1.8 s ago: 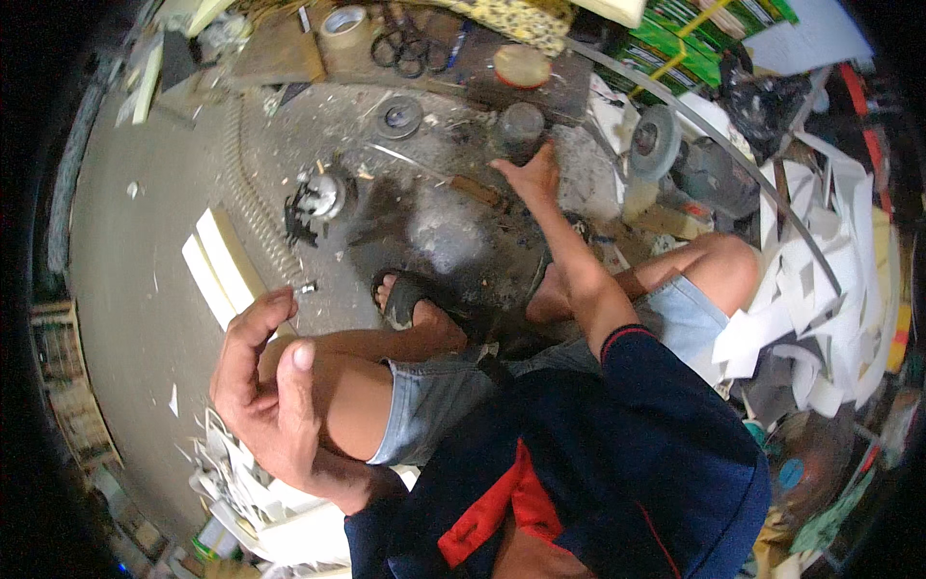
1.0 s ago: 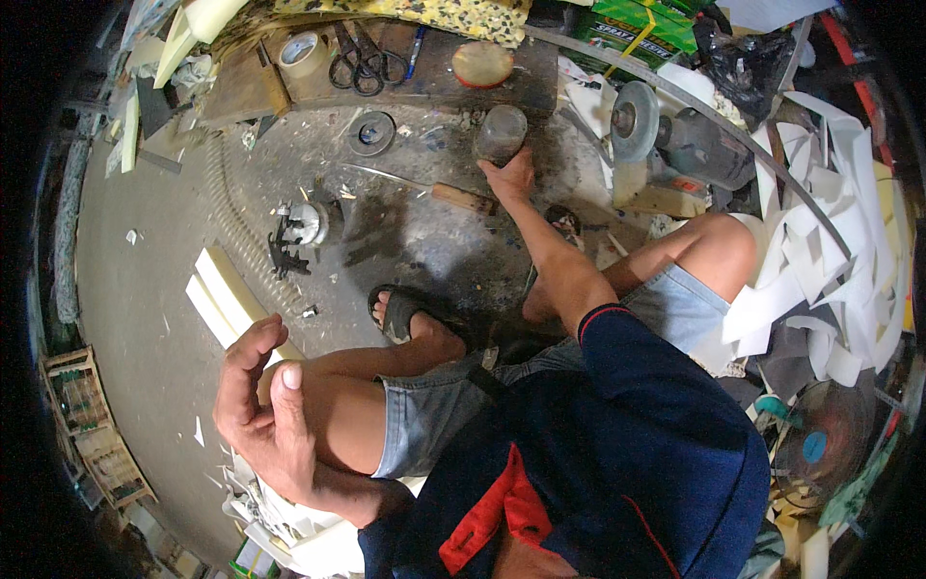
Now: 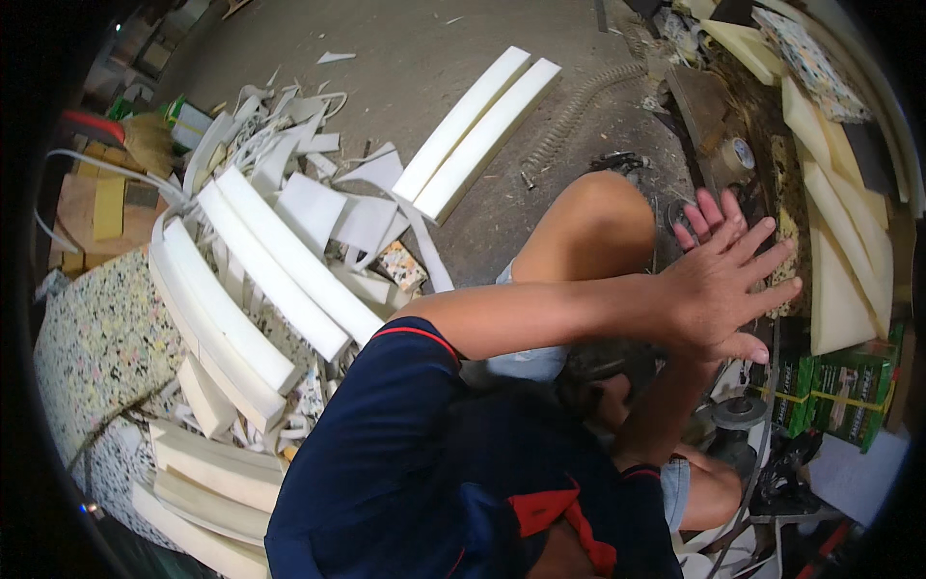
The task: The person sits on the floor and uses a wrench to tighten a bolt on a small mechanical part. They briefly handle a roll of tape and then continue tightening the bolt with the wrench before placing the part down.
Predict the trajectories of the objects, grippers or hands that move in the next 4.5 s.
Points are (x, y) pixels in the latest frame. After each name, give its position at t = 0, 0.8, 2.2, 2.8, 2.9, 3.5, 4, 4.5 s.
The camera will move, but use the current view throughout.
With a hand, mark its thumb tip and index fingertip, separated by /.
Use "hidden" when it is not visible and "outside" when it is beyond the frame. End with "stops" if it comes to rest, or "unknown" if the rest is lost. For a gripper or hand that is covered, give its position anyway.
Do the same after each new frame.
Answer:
metal spray gun with canister: (619, 164) (619, 164) (621, 187) (705, 79) (703, 58) (686, 11) (683, 50) (660, 67)
coiled air hose: (572, 113) (572, 113) (574, 105) (595, 117) (597, 156) (631, 203) (674, 246) (674, 253)
left hand: (761, 361)/(797, 286) (357, 102)/(381, 87) (556, 150)/(556, 140) (593, 108)/(597, 107) (613, 104)/(614, 107) (661, 114)/(673, 127) (696, 159)/(693, 174) (685, 160)/(685, 180)
right hand: (710, 248)/(700, 240) (735, 186)/(723, 175) (623, 197)/(635, 203) (756, 74)/(763, 86) (764, 31)/(772, 41) outside (787, 38)/(786, 41) (768, 57)/(771, 60)

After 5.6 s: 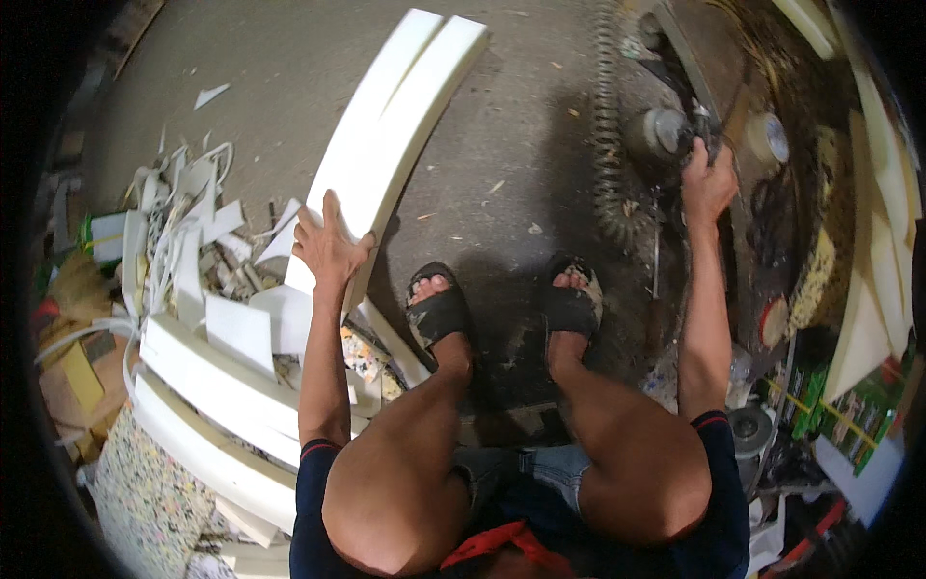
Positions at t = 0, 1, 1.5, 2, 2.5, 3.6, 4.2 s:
long white foam strip: (402, 152) (366, 163) (445, 176) (468, 190) (425, 238) (336, 430) (336, 430)
long white foam strip: (362, 133) (315, 163) stops
cream foam block with blue edge lines: hidden (262, 555) (262, 555) (262, 555) (262, 555) (262, 555) outside
left hand: (365, 243)/(328, 193) (349, 253)/(316, 226) (398, 300)/(358, 249) (416, 307)/(380, 265) (433, 292)/(391, 239) (296, 554)/(285, 569) outside
right hand: (701, 140)/(717, 139) (686, 215)/(689, 204) (473, 219)/(482, 198) (471, 202)/(511, 169) (493, 207)/(492, 200) (577, 237)/(573, 240) (578, 236)/(575, 242)

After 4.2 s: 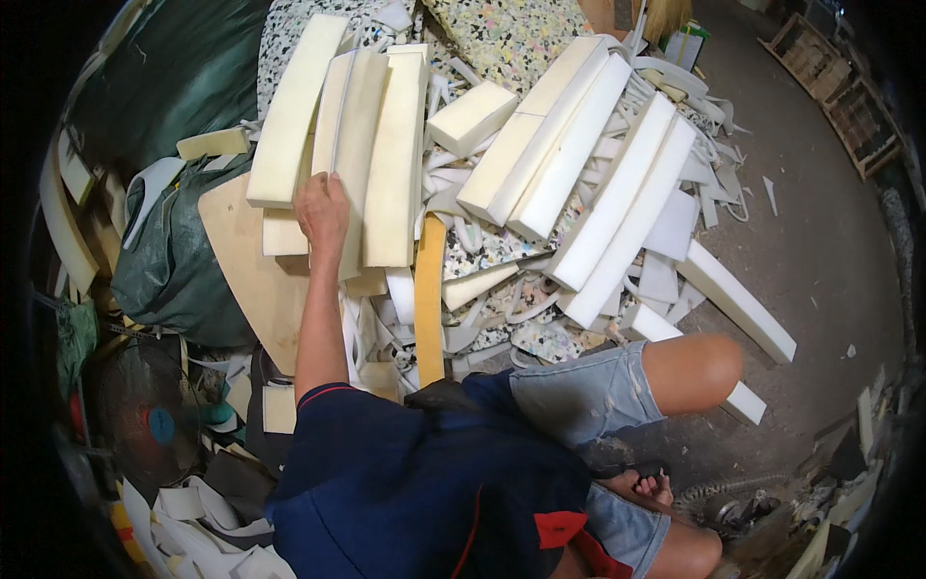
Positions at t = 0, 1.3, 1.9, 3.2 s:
cream foam block with blue edge lines: (346, 159) (620, 66) (816, 307) (724, 439)
left hand: (340, 177)/(321, 174) (611, 134)/(534, 55) (853, 304)/(829, 292) (719, 454)/(726, 437)
right hand: (667, 475)/(657, 474) (787, 477)/(778, 477) (809, 382)/(833, 367) (684, 477)/(699, 473)

